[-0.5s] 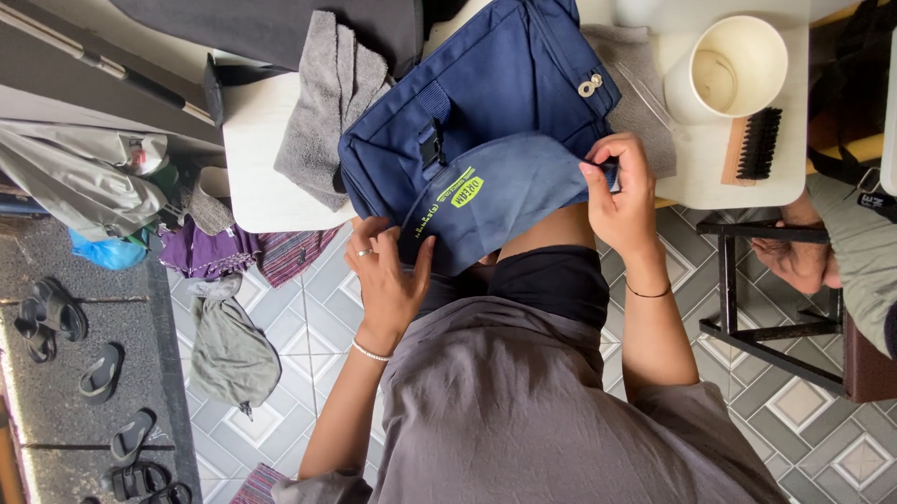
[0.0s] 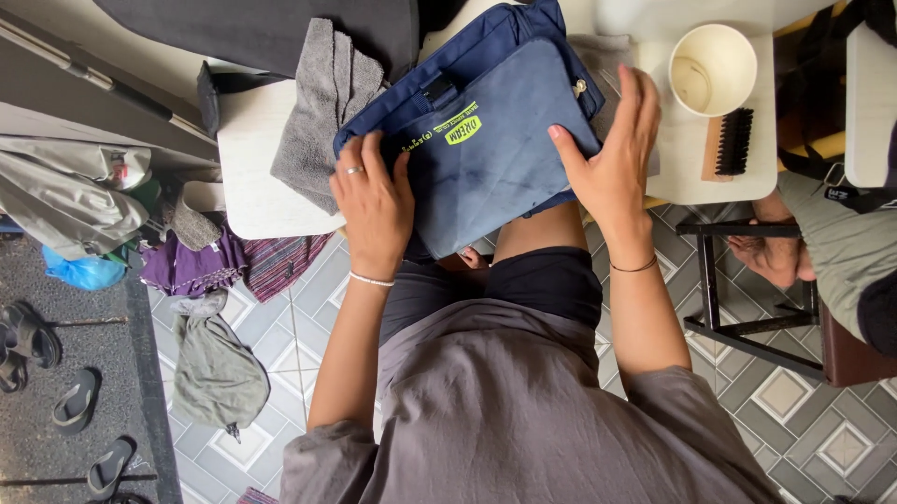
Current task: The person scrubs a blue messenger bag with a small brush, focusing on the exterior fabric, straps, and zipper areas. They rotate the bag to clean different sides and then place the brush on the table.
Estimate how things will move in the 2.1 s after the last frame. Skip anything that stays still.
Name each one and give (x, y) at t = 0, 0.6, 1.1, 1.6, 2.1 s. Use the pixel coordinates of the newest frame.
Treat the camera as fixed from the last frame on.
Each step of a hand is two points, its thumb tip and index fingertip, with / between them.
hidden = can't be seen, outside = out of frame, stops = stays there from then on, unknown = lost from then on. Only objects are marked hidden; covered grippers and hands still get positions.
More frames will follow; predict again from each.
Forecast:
blue messenger bag: (469, 133) (514, 144) (482, 122) (463, 135) (466, 134)
small white brush: hidden (645, 12) (645, 12) (645, 12) outside
left hand: (404, 153)/(378, 133) (411, 197)/(377, 180) (431, 140)/(405, 109) (427, 128)/(390, 109) (429, 129)/(398, 110)
right hand: (556, 123)/(621, 67) (625, 112)/(656, 105) (470, 43)/(478, 3) outside outside

